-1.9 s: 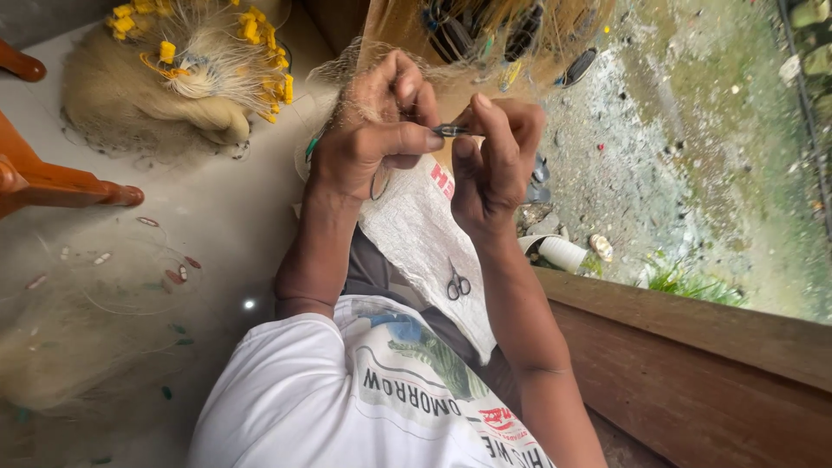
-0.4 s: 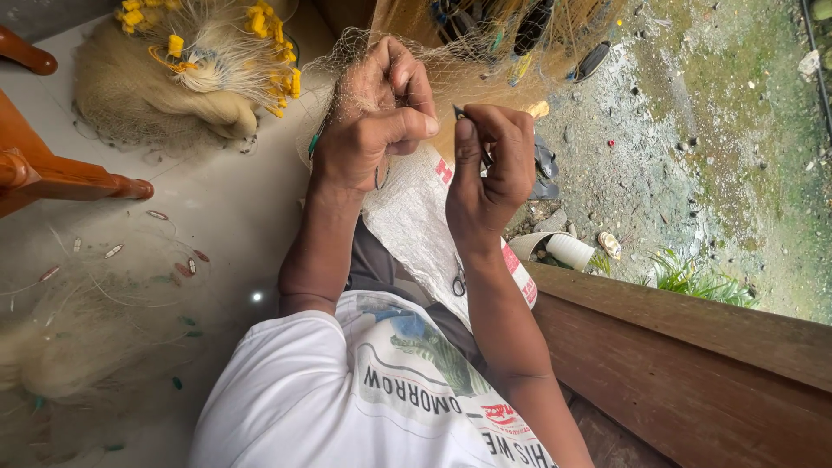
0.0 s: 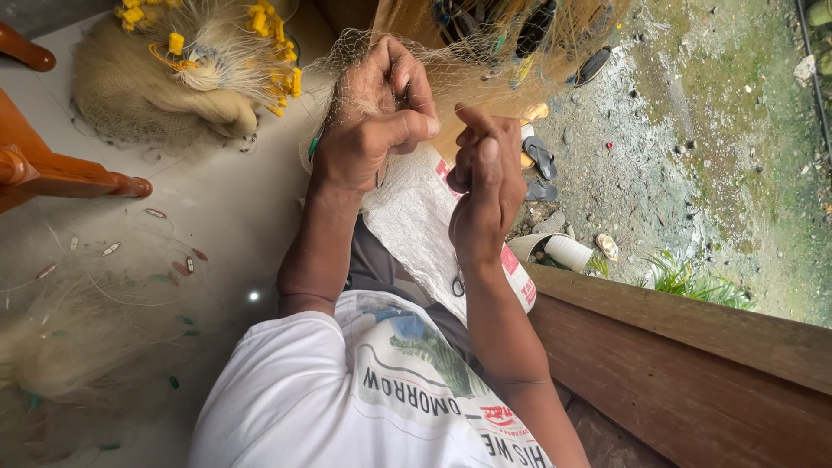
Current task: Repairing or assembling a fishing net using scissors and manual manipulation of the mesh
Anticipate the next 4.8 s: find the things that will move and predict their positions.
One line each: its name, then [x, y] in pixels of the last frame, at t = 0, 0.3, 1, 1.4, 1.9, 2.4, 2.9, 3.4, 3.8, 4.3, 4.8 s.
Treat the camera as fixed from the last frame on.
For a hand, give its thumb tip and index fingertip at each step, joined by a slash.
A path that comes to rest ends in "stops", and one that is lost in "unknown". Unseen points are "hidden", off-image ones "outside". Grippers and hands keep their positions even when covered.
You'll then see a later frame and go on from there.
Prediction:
black netting needle: [465, 132] [457, 132] [465, 132] [541, 178] [492, 147] [500, 140] [487, 137] [475, 133] [466, 131] [465, 142] [472, 141]
golden fine-mesh fishing net: [442, 62] [439, 65] [450, 66] [459, 72] [475, 77] [480, 81] [457, 86] [428, 103] [444, 72] stops
left hand: [433, 125]/[397, 87] [428, 121]/[394, 85] [431, 127]/[403, 85] [452, 130]/[413, 97] [449, 138]/[414, 98] [445, 139]/[410, 95] [428, 147]/[399, 103] [408, 169]/[383, 130] [424, 129]/[394, 91] [422, 135]/[396, 92] [418, 126]/[391, 86]
right hand: [489, 146]/[461, 110] [458, 137]/[453, 122] [467, 133]/[499, 115] [550, 206]/[553, 182] [466, 148]/[477, 132] [476, 137]/[467, 148] [438, 172]/[437, 177] [425, 187]/[418, 189] [452, 117]/[441, 116] [450, 125]/[446, 137] [447, 136]/[438, 135]

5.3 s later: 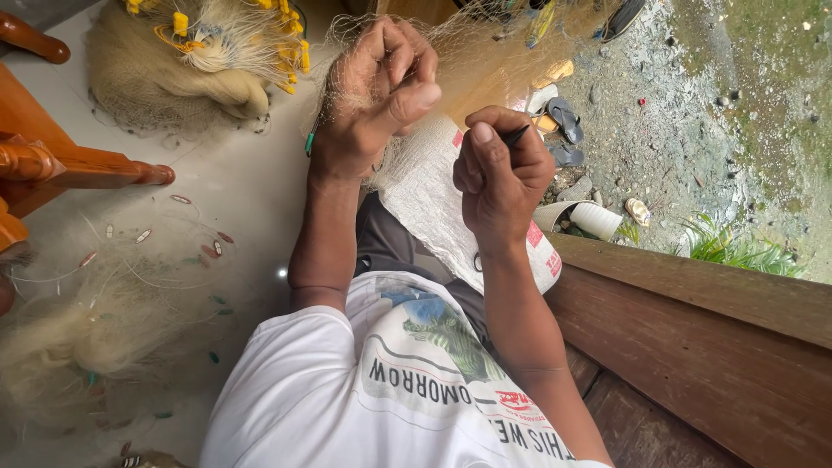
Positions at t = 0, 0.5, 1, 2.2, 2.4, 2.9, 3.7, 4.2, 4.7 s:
black netting needle: [512, 138] [554, 124] [538, 133] [521, 143] [518, 144] [505, 164] [493, 169] [481, 165] [483, 172]
small black-handled scissors: [477, 260] [477, 260] [477, 260] [477, 260] [477, 260] [477, 260] [483, 251] [487, 249] [535, 189]
golden fine-mesh fishing net: [458, 52] [461, 55] [467, 56] [511, 75] [516, 76] [505, 83] [491, 87] [481, 73] [494, 78]
left hand: [434, 84]/[394, 80] [443, 87]/[384, 70] [446, 70]/[394, 62] [509, 108]/[461, 94] [512, 117]/[456, 94] [503, 136]/[453, 109] [498, 143]/[454, 111] [487, 137]/[440, 98] [489, 145]/[441, 100]
right hand: [481, 127]/[472, 124] [522, 123]/[509, 121] [503, 133]/[493, 135] [522, 163]/[531, 130] [520, 154]/[518, 138] [535, 187]/[542, 179] [482, 259]/[491, 249] [483, 257]/[491, 239] [553, 206]/[507, 175]

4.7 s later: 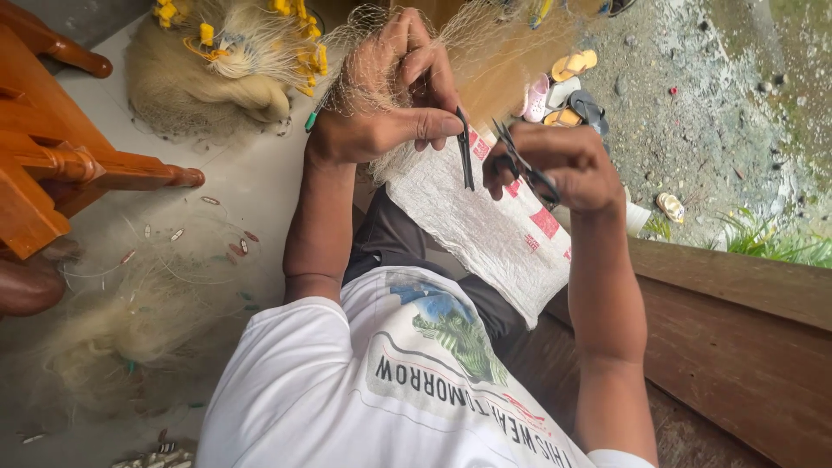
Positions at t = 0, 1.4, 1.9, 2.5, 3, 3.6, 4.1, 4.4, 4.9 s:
black netting needle: [465, 151] [458, 161] [460, 160] [447, 147] [456, 172] [504, 252] [524, 285] [524, 281] [524, 274]
small black-handled scissors: [523, 168] [485, 133] [483, 136] [508, 253] [490, 246] [470, 237] stops
golden fine-mesh fishing net: [471, 55] [459, 50] [463, 48] [472, 42] [479, 82] [445, 110] [482, 32] outside outside
white woven sack with red lettering: [484, 224] [484, 224] [484, 224] [484, 224] [484, 224] [484, 224] [486, 228] [466, 215] [458, 208]
left hand: [470, 123]/[419, 80] [458, 133]/[405, 81] [461, 136]/[411, 79] [447, 118]/[421, 70] [454, 137]/[419, 102] [282, 123]/[330, 93] [403, 169]/[402, 152] [382, 162]/[378, 149] [363, 153]/[357, 148]
right hand: [543, 186]/[497, 156] [503, 157]/[459, 120] [497, 164]/[454, 134] [507, 257]/[513, 249] [473, 208]/[522, 169] [509, 234]/[516, 227] [521, 275]/[523, 268] [526, 264]/[529, 259] [520, 262]/[521, 258]

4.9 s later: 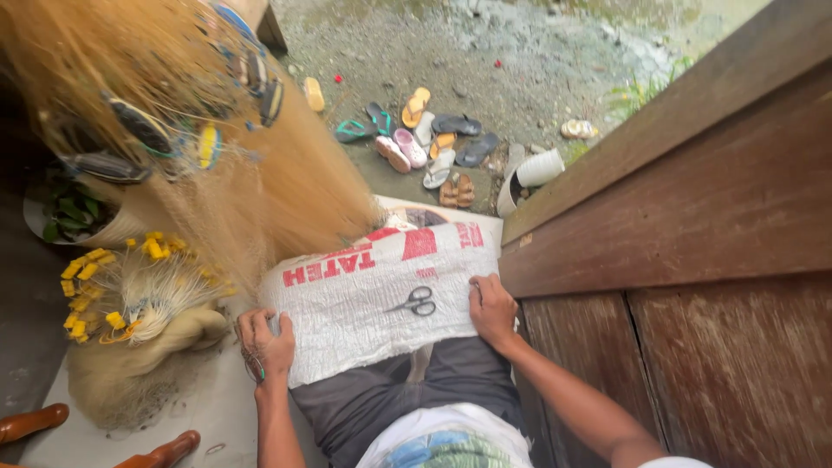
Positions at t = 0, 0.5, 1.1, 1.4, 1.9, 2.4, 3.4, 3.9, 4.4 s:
golden fine-mesh fishing net: [227, 162] [243, 167] [251, 182] [267, 186] [279, 209] [268, 203] [263, 232] [279, 217] [266, 247]
white woven sack with red lettering: [383, 292] [385, 292] [381, 294] [379, 295] [374, 296] [367, 301] [447, 269] stops
left hand: [281, 315]/[272, 316] [281, 316]/[272, 316] [281, 318]/[272, 320] [285, 316]/[273, 321] [283, 316]/[269, 324] [266, 326]/[262, 338] [218, 366]/[280, 352] [244, 353]/[277, 358] [262, 396]/[310, 394]
right hand: [473, 287]/[472, 283] [475, 289]/[472, 282] [478, 289]/[474, 283] [475, 287]/[474, 285] [474, 289]/[473, 286] [460, 285]/[458, 284] [246, 291]/[241, 255] [262, 303]/[260, 302] [322, 290]/[320, 273]

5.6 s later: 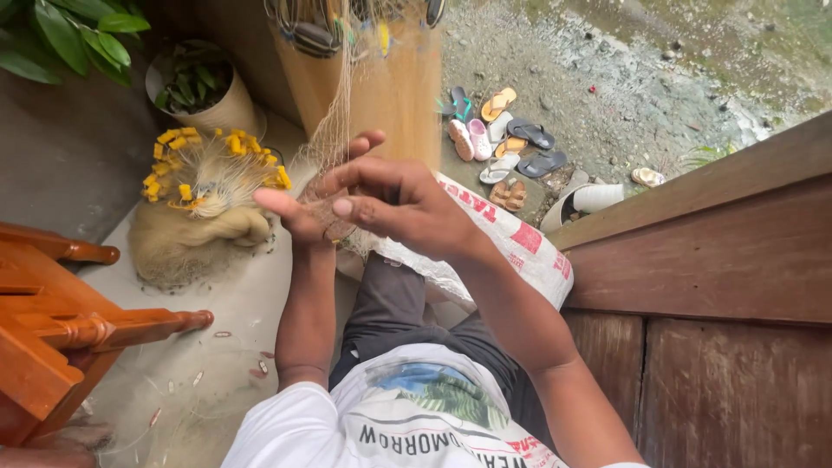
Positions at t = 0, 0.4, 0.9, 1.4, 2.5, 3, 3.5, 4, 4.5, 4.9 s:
black netting needle: hidden hidden hidden [380, 104] [374, 108] [357, 130] [349, 113] [347, 107] [335, 120] [341, 128]
golden fine-mesh fishing net: [364, 104] [359, 87] [331, 89] [299, 67] [303, 87] [297, 92] [291, 92] [283, 87] [306, 80] [306, 90]
left hand: [264, 206]/[361, 155] [317, 102]/[312, 97] [216, 93]/[208, 109] [285, 106]/[221, 110] [247, 103]/[230, 126] [241, 98]/[231, 121] [283, 127]/[228, 126] [251, 107]/[205, 121] [239, 101]/[217, 116] [284, 109]/[224, 115]
right hand: [338, 204]/[322, 191] [356, 192]/[343, 175] [341, 165]/[338, 171] [336, 105]/[317, 90] [325, 110]/[333, 117] [304, 147]/[302, 139] [300, 121]/[305, 126] [295, 113]/[297, 117] [286, 117]/[293, 127] [289, 126]/[294, 133]

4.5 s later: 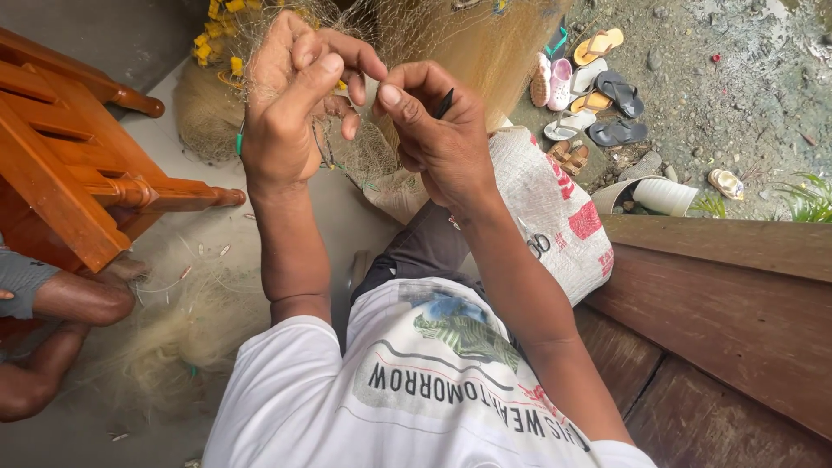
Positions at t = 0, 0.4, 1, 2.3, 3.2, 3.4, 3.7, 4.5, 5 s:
black netting needle: [442, 105] [443, 111] [520, 131] [478, 99] [537, 214] [516, 248] hidden hidden hidden
golden fine-mesh fishing net: [422, 45] [417, 52] [415, 78] [402, 86] [412, 90] [419, 93] [427, 97] [431, 120] [441, 109]
left hand: [338, 57]/[307, 66] [384, 69]/[314, 61] [370, 64]/[316, 63] [374, 77]/[309, 70] [373, 49]/[344, 56] [390, 47]/[325, 48] [390, 53]/[351, 44] [362, 51]/[302, 54] [369, 47]/[328, 14]
right hand: [387, 91]/[389, 98] [385, 96]/[387, 99] [512, 91]/[507, 78] [424, 79]/[419, 79] [501, 196]/[499, 197] [500, 236]/[501, 229] [526, 233]/[531, 216] [552, 256]/[549, 242] [530, 249]/[537, 231]

